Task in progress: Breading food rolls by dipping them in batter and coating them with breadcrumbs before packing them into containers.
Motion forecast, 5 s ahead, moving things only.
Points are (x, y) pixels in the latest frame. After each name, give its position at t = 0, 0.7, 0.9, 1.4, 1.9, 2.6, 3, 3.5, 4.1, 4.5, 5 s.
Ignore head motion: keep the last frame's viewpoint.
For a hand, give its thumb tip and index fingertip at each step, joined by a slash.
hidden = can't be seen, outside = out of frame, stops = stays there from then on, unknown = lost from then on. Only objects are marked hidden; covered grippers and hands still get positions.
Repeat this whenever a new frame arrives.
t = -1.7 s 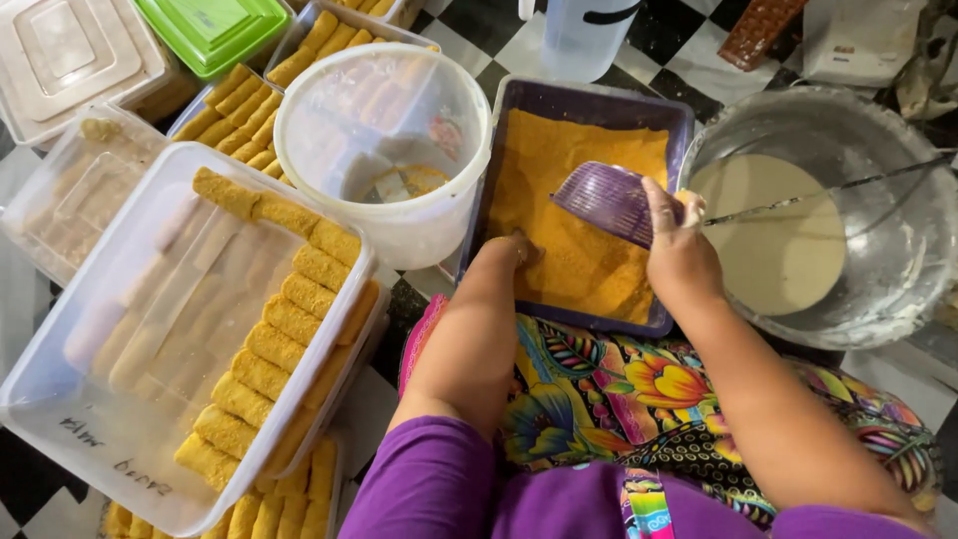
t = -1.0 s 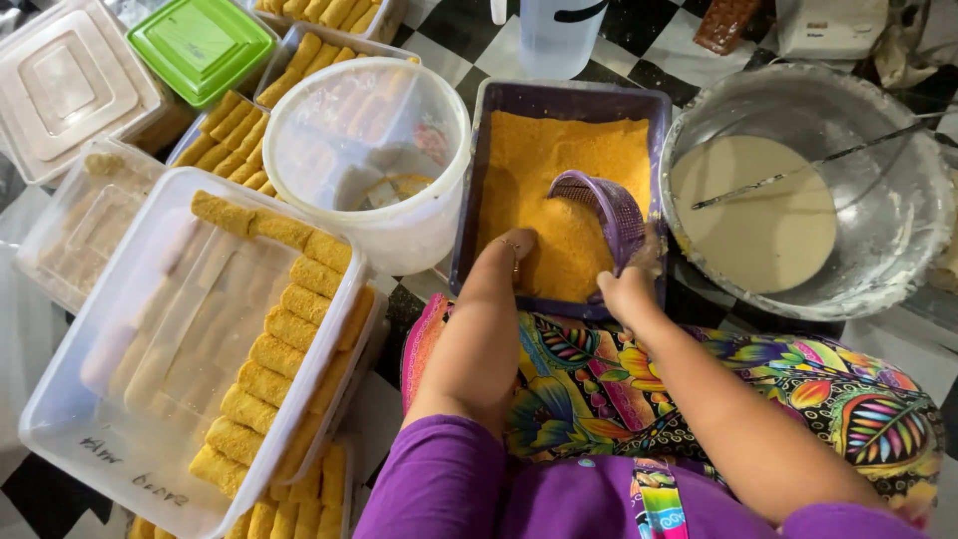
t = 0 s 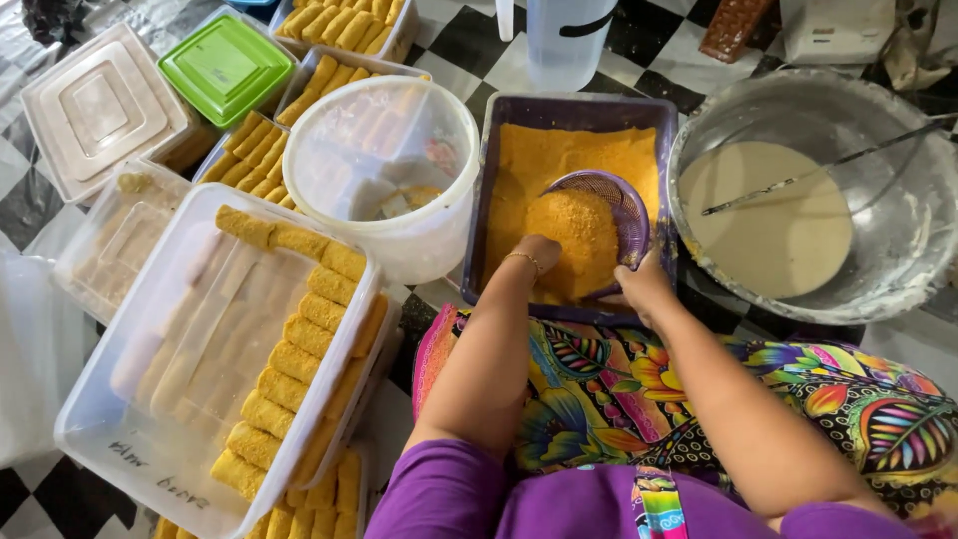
purple plastic strainer: (596, 234) (609, 224) (611, 222) (610, 189) (608, 188) (612, 186) (616, 188) (613, 180) (616, 209) (615, 190) (599, 199)
left hand: (551, 256)/(550, 256) (574, 209)/(552, 205) (561, 185)/(556, 180) (517, 172)/(517, 190) (525, 221)/(513, 225) (531, 271)/(532, 264) (519, 239)/(525, 224) (549, 279)/(551, 274) (528, 187)/(531, 156) (545, 221)/(539, 217) (531, 234)/(520, 217)
right hand: (617, 267)/(646, 245) (628, 255)/(659, 229) (638, 256)/(651, 230) (653, 233)/(658, 212) (653, 227)/(658, 208) (657, 228)/(663, 208) (665, 226)/(666, 205) (663, 220)/(665, 203) (672, 222)/(671, 206) (669, 208)/(670, 191) (651, 221)/(654, 201)

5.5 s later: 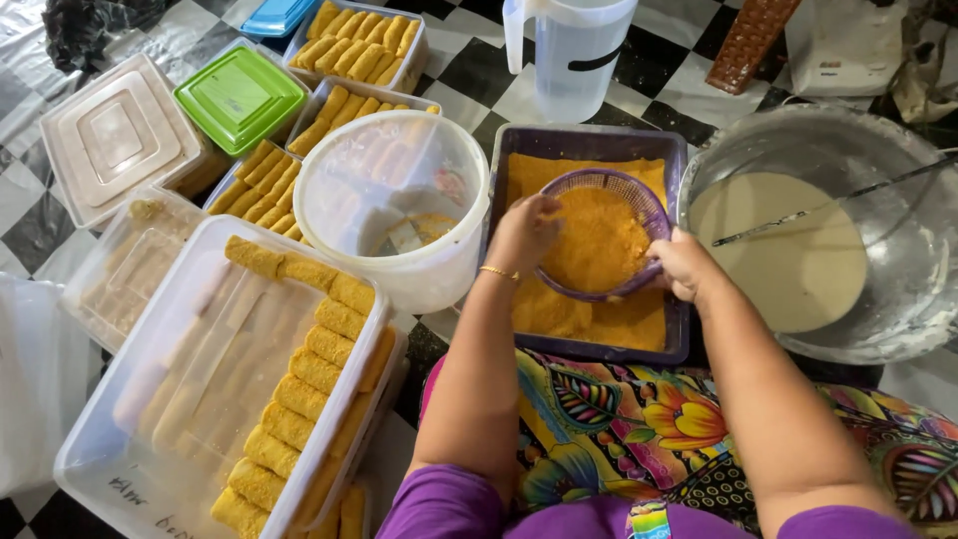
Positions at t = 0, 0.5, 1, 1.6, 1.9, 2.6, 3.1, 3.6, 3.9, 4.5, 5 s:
purple plastic strainer: (600, 232) (613, 207) (614, 203) (620, 207) (614, 202) (617, 198) (603, 202) (597, 216) (602, 212) (600, 205) (603, 213)
left hand: (558, 229)/(558, 209) (540, 276)/(530, 272) (567, 287)/(568, 283) (570, 273)/(565, 259) (568, 318)/(575, 301) (567, 265)/(556, 268) (587, 305)/(589, 292) (578, 263)/(592, 256) (607, 277)/(604, 264) (615, 306)/(613, 309) (581, 238)/(581, 216)
right hand: (653, 249)/(655, 231) (661, 240)/(662, 222) (662, 237)/(666, 222) (671, 233)/(676, 217) (666, 233)/(672, 216) (663, 232)/(667, 213) (651, 228)/(656, 211) (648, 239)/(650, 218) (655, 236)/(657, 217) stops

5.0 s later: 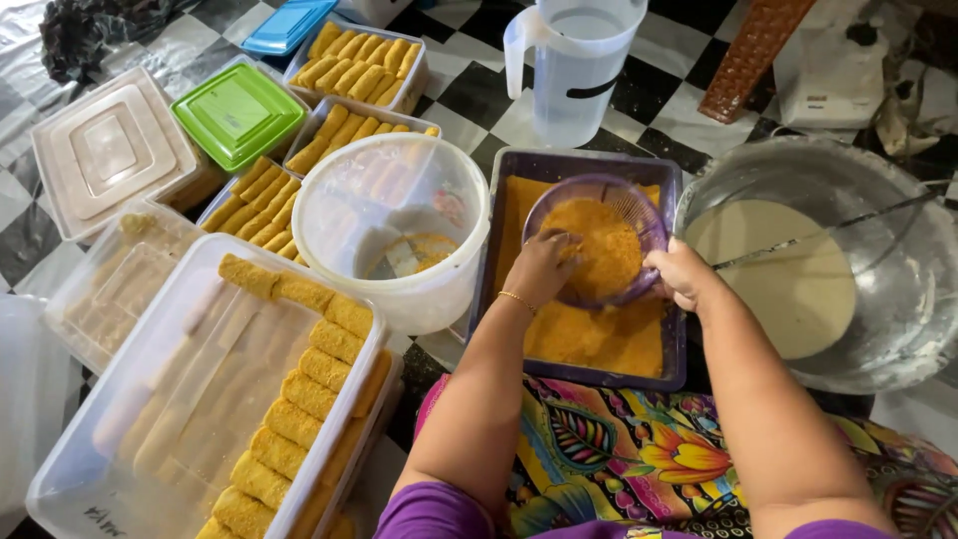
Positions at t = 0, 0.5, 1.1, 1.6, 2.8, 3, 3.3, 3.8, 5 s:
purple plastic strainer: (596, 238) (596, 248) (600, 248) (607, 240) (615, 248) (619, 247) (611, 269) (628, 258) (379, 191)
left hand: (576, 263)/(575, 242) (554, 249)/(549, 221) (550, 242)/(544, 223) (549, 242)/(542, 224) (540, 236)/(533, 222) (541, 236)/(534, 221) (542, 236)/(533, 220) (539, 235)/(531, 221) (532, 303)/(531, 289)
right hand: (647, 258)/(646, 240) (641, 262)/(640, 243) (650, 260)/(651, 242) (650, 267)/(649, 250) (658, 278)/(657, 260) (662, 280)/(661, 262) (666, 282)/(666, 263) (676, 284)/(686, 263) (460, 200)/(399, 180)

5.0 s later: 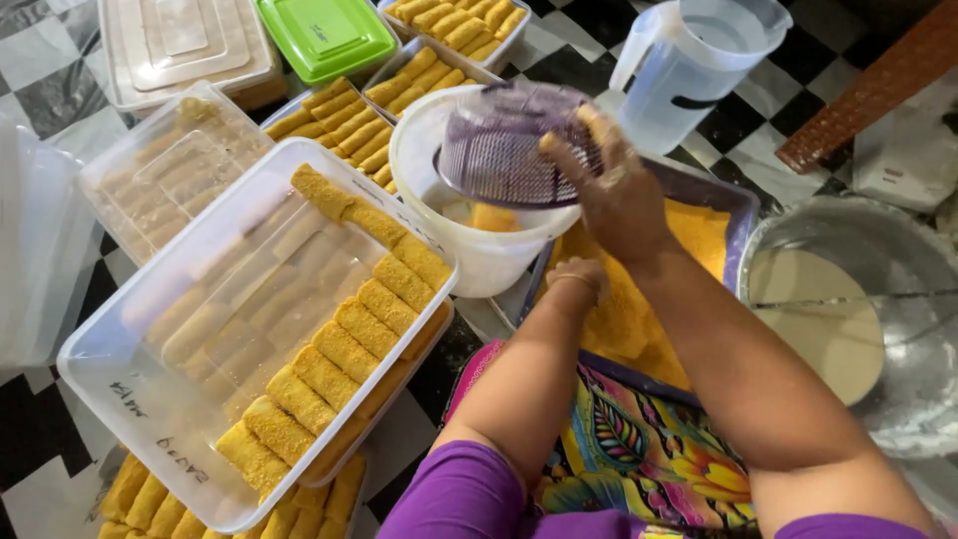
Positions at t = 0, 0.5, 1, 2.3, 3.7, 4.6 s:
purple plastic strainer: (519, 145) (788, 231) (717, 309) (661, 312) (678, 270) (680, 276)
left hand: (594, 298)/(592, 285) (640, 369)/(638, 350) (553, 326)/(556, 285) (608, 308)/(604, 318) (611, 246)/(584, 254) (534, 301)/(532, 295)
right hand: (593, 176)/(552, 138) (841, 302)/(895, 243) (762, 360)/(760, 297) (687, 352)/(695, 304) (714, 318)/(713, 302) (720, 315)/(718, 304)

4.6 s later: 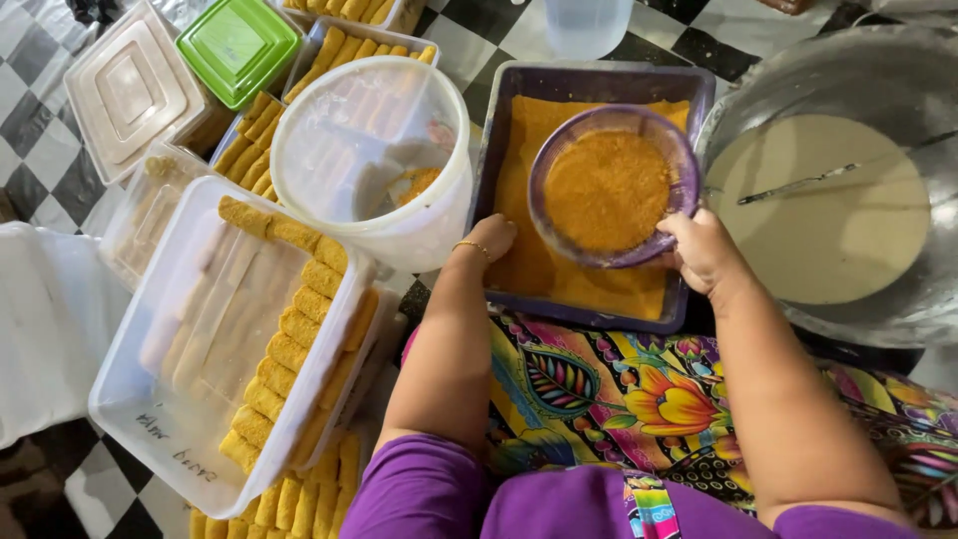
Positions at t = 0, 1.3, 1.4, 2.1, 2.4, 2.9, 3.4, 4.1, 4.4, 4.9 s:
purple plastic strainer: (612, 186) (596, 217) (587, 226) (570, 229) (610, 177) (613, 179) (611, 180) (605, 172) (602, 193) (607, 198)
left hand: (499, 248)/(498, 243) (508, 268)/(507, 272) (512, 267)/(508, 274) (542, 243)/(559, 229) (521, 190)/(529, 184) (537, 267)/(526, 251) (612, 302)/(621, 261) (560, 213)/(557, 198) (545, 171)/(546, 167) (520, 236)/(523, 242)
right hand: (661, 217)/(665, 203) (656, 245)/(641, 179) (648, 257)/(625, 194) (617, 255)/(621, 225) (649, 227)/(650, 211) (654, 216)/(660, 205) (661, 224)/(664, 215) (652, 215)/(656, 207) (654, 220)/(658, 211) (661, 215)/(660, 206)

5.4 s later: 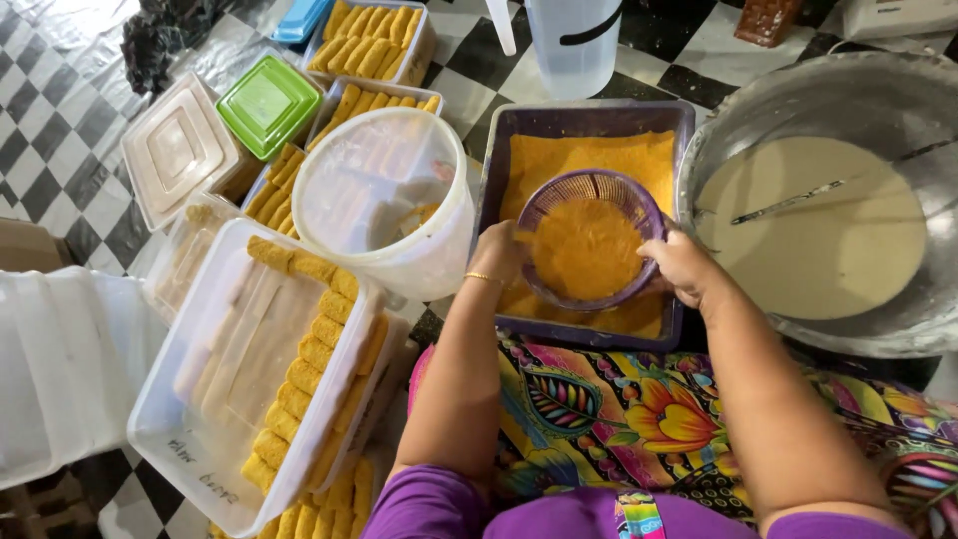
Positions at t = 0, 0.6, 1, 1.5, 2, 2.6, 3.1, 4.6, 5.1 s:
purple plastic strainer: (590, 238) (582, 203) (582, 199) (579, 204) (576, 217) (577, 217) (577, 220) (452, 91) (297, 176)
left hand: (524, 246)/(518, 236) (536, 243)/(532, 207) (495, 216)/(489, 201) (486, 210)/(481, 200) (492, 213)/(486, 203) (493, 214)/(488, 203) (494, 214)/(488, 205) (515, 218)/(503, 214) (507, 215)/(500, 211)
right hand: (644, 241)/(645, 225) (632, 233)/(630, 231) (627, 228)/(630, 223) (627, 230)/(630, 226) (626, 231)/(630, 228) (629, 230)/(634, 229) (624, 235)/(629, 226) (515, 120)/(509, 77) (374, 191)/(299, 171)

